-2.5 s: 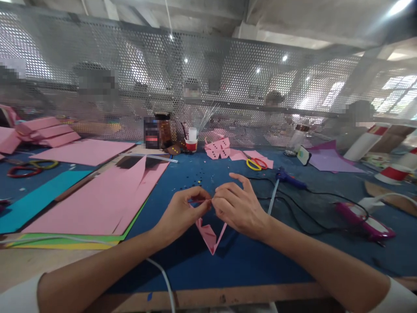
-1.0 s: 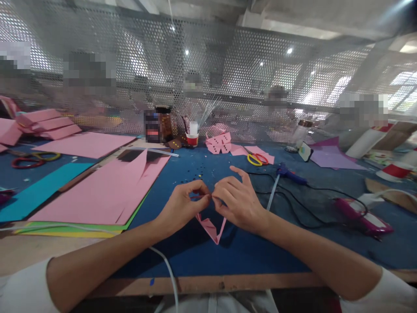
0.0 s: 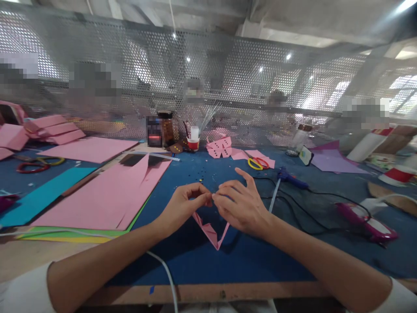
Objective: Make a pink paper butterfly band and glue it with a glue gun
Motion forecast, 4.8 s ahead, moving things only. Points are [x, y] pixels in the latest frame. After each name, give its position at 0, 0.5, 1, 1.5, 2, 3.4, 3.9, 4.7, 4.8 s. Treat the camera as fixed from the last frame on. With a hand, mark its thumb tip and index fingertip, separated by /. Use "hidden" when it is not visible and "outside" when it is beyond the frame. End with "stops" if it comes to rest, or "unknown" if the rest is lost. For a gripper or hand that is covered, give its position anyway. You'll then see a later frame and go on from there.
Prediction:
pink paper glasses-shaped band: [209, 232] [210, 232] [211, 232] [211, 233] [213, 234] [216, 232] [205, 224] [207, 209] [206, 207]
left hand: [212, 195]/[212, 202] [212, 199]/[213, 203] [213, 197]/[212, 203] [213, 196]/[213, 205] [215, 198]/[219, 198] [214, 197]/[213, 198] [208, 185]/[205, 187] [219, 210]/[217, 202] [220, 212]/[218, 208]
right hand: [221, 202]/[214, 202] [218, 199]/[218, 200] [218, 196]/[216, 199] [217, 199]/[216, 199] [219, 196]/[217, 195] [221, 194]/[219, 195] [232, 217]/[221, 215] [227, 204]/[223, 202] [227, 206]/[222, 203]

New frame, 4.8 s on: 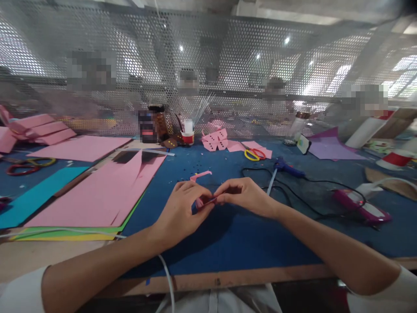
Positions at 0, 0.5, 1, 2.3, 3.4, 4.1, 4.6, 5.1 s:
left hand: [213, 205]/[211, 201] [212, 199]/[212, 199] [211, 198]/[212, 200] [207, 197]/[208, 199] [208, 200]/[211, 201] [207, 201]/[209, 203] [187, 173]/[196, 169] [188, 173]/[196, 171]

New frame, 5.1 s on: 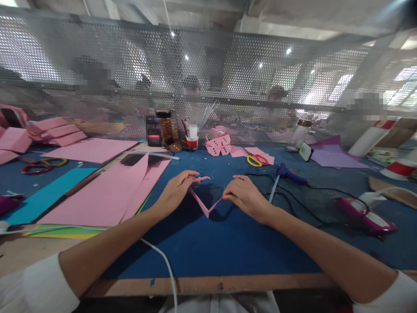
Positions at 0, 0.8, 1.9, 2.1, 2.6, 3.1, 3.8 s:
pink paper glasses-shaped band: [201, 203] [205, 202] [214, 216] [217, 217] [217, 215] [218, 213] [213, 209]
left hand: [193, 176]/[200, 175] [196, 181]/[198, 176] [204, 184]/[208, 185] [206, 185]/[211, 187] [206, 187]/[211, 192] [204, 188]/[206, 191] [204, 187]/[205, 192]
right hand: [225, 196]/[225, 198] [230, 191]/[224, 193] [213, 178]/[211, 181] [213, 180]/[210, 182] [210, 185]/[207, 185] [218, 196]/[220, 202] [222, 207]/[223, 208]

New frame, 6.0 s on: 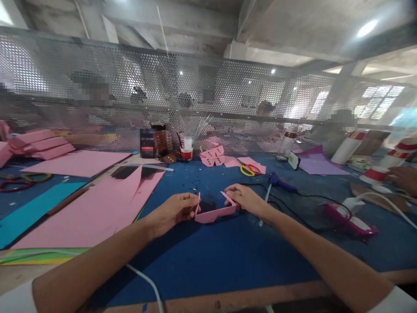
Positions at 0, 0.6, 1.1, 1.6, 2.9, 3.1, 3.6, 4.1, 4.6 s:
right hand: [227, 192]/[225, 193] [225, 193]/[226, 196] [226, 194]/[228, 195] [226, 195]/[228, 197] [225, 197]/[230, 199] stops

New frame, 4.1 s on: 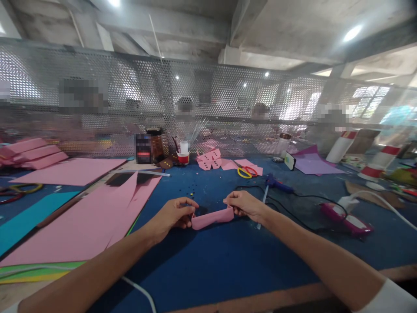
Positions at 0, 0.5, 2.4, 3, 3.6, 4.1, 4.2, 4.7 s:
pink paper glasses-shaped band: [213, 218] [213, 217] [213, 217] [214, 217] [213, 209] [212, 210] [212, 210] [213, 204]
left hand: [199, 207]/[197, 207] [198, 208]/[197, 207] [199, 208]/[196, 208] [199, 206]/[197, 207] [196, 201]/[196, 200] [194, 199]/[193, 198] [194, 199]/[193, 197] [192, 195]/[194, 189]
right hand: [223, 201]/[227, 203] [223, 200]/[227, 203] [222, 202]/[226, 204] [223, 200]/[228, 203] [225, 192]/[227, 196] [224, 193]/[228, 195] [225, 193]/[228, 195] [229, 186]/[232, 190]

